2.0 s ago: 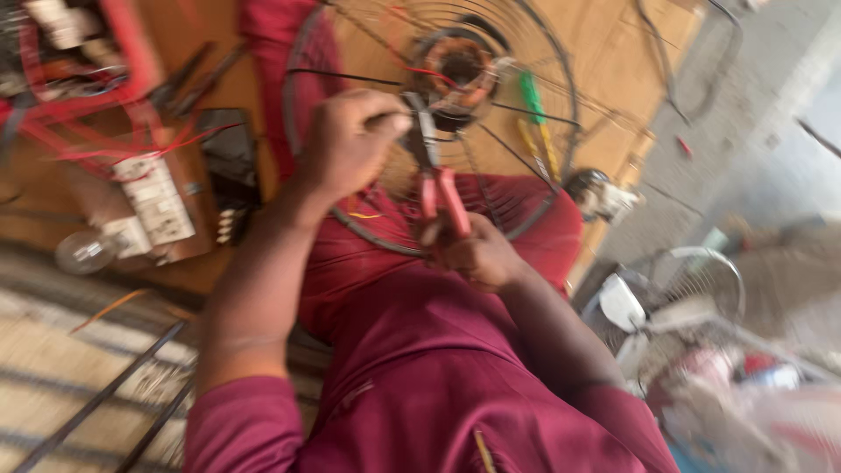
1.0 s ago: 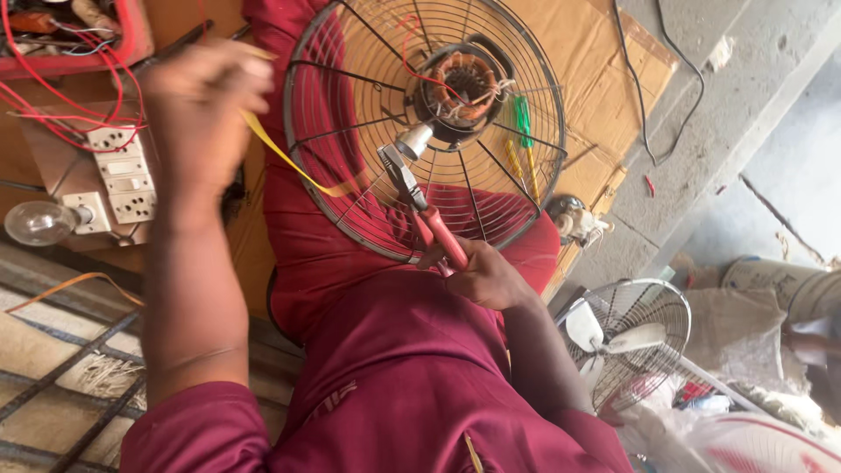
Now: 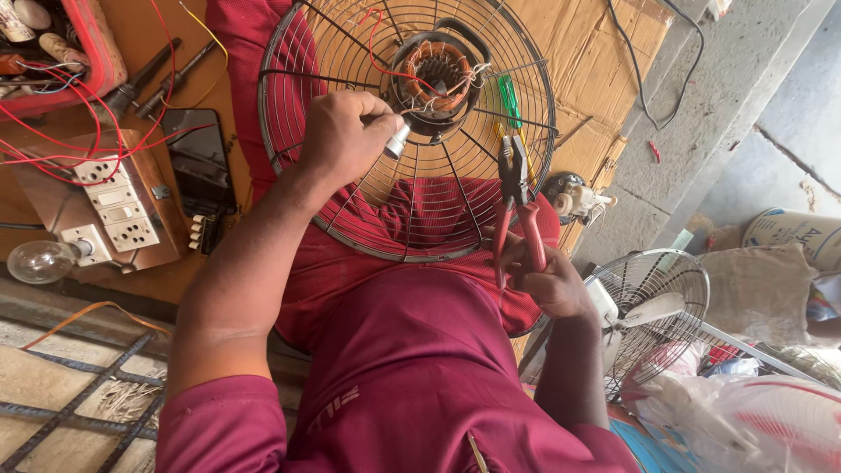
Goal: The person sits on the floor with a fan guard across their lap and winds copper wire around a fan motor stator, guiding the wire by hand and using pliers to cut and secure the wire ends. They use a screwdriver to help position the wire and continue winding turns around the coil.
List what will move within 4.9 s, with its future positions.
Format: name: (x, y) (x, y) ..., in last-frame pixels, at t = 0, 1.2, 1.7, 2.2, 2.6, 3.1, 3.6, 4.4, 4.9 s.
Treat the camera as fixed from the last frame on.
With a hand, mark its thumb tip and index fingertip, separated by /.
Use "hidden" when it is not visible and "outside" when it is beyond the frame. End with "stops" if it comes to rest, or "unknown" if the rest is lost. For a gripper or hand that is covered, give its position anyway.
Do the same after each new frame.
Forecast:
red-handled pliers: (518, 208) (429, 179) (423, 184) (409, 192) (449, 226) (487, 280) (479, 268) stops
left hand: (398, 118)/(393, 118) (392, 117)/(389, 126) (383, 113)/(382, 128) (341, 112)/(341, 118) (353, 118)/(353, 101) (397, 123)/(397, 120) (408, 135)/(410, 128) (416, 141)/(413, 137) (415, 145)/(416, 140)
right hand: (523, 289)/(502, 269) (435, 255)/(430, 245) (433, 264)/(423, 251) (429, 269)/(406, 252) (472, 292)/(458, 272) (523, 324)/(520, 318) (535, 248)/(533, 237) (428, 133)/(427, 147) (426, 145)/(422, 146)

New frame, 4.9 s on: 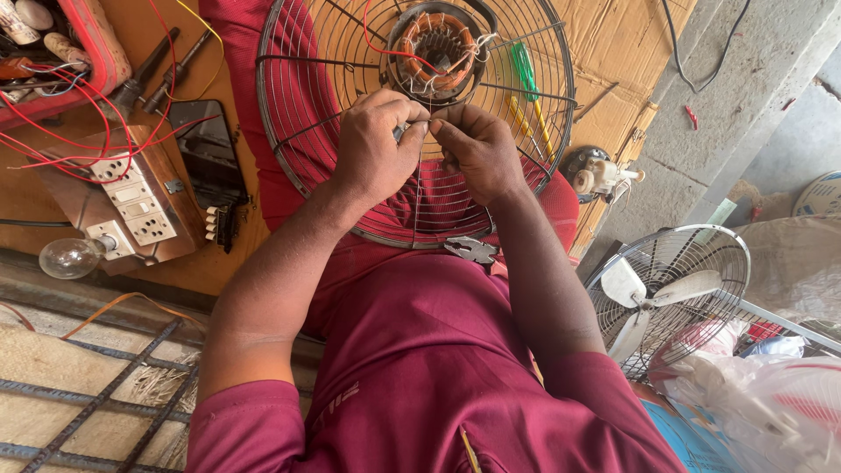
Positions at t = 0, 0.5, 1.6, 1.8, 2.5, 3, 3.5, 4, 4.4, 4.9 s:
left hand: (423, 124)/(424, 119) (424, 127)/(425, 120) (423, 130)/(424, 123) (424, 130)/(426, 114) (426, 132)/(428, 124) (427, 136)/(429, 129) (427, 140)/(428, 134) (426, 137)/(429, 125) (426, 140)/(429, 129) (426, 142)/(428, 135)
right hand: (436, 123)/(431, 125) (440, 120)/(433, 125) (438, 127)/(435, 122) (439, 124)/(435, 125) (443, 122)/(436, 128) (444, 122)/(437, 135) (454, 118)/(441, 133) (447, 125)/(438, 127) (445, 125)/(437, 132) (446, 126)/(439, 144)

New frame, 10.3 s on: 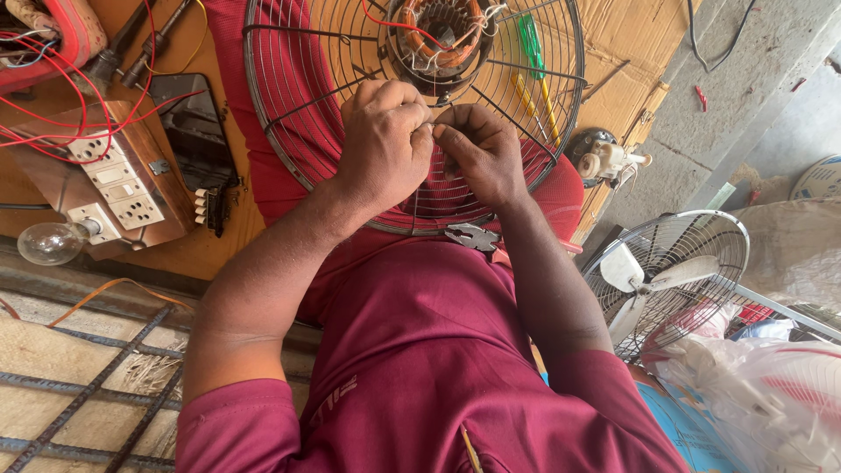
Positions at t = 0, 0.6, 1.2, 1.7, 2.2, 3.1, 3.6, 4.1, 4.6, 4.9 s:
right hand: (439, 130)/(438, 128) (443, 133)/(445, 125) (442, 133)/(445, 124) (443, 132)/(441, 127) (447, 126)/(441, 126) (456, 118)/(443, 133) (442, 124)/(437, 130) (440, 124)/(436, 135) (459, 118)/(443, 143) (449, 132)/(441, 134)

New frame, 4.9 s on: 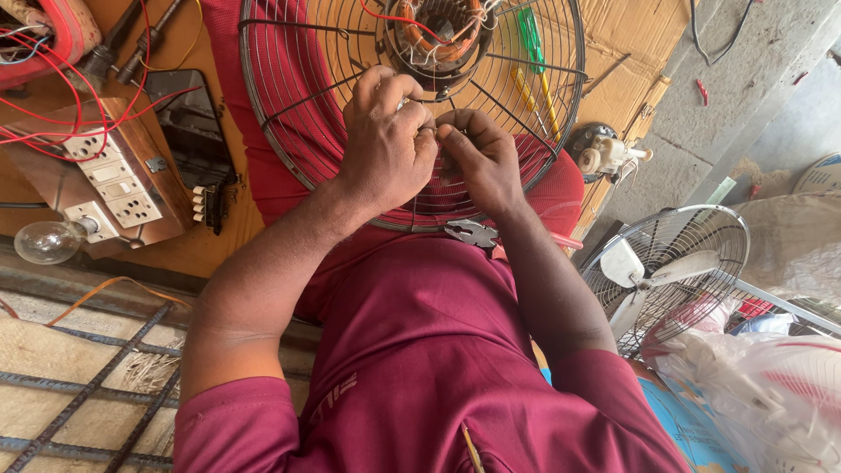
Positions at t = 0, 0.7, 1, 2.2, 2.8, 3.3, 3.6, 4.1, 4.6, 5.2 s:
small silver cylindrical capacitor: (402, 104) (398, 107) (397, 107) (400, 109) (399, 111) (369, 100) (353, 104) (349, 96) (381, 89) (390, 101)
left hand: (425, 132)/(422, 133) (427, 128)/(428, 123) (428, 136)/(424, 133) (425, 135)/(427, 128) (428, 137)/(424, 136) (397, 128)/(404, 113) (372, 132)/(367, 121) (367, 130)/(362, 120) (382, 119)/(383, 99) (407, 99)/(402, 86)
right hand: (449, 128)/(440, 129) (445, 126)/(435, 135) (445, 127)/(434, 139) (442, 129)/(437, 139) (452, 136)/(445, 127) (403, 135)/(393, 138) (381, 128)/(380, 123) (376, 134)/(374, 130) (458, 151)/(451, 148) (539, 145)/(544, 141)

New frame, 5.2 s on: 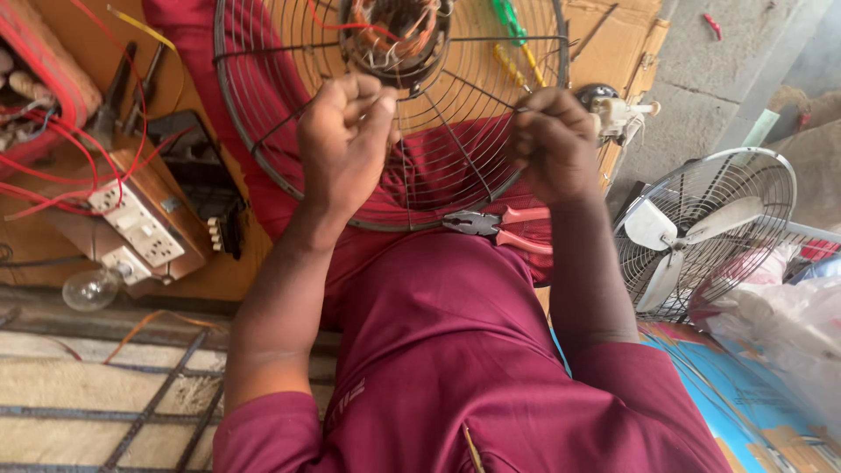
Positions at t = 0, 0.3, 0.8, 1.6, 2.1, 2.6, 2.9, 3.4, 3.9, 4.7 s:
left hand: (386, 99)/(379, 87) (404, 87)/(386, 76) (387, 82)/(372, 78) (357, 123)/(346, 110) (351, 50)/(345, 42) (390, 85)/(375, 64) (399, 75)/(389, 68) (404, 77)/(396, 76) (369, 79)/(367, 83) (325, 145)/(315, 131)
right hand: (532, 118)/(536, 113) (619, 111)/(626, 105) (607, 103)/(614, 96) (603, 104)/(605, 94) (594, 104)/(600, 104) (588, 103)/(594, 103) stops

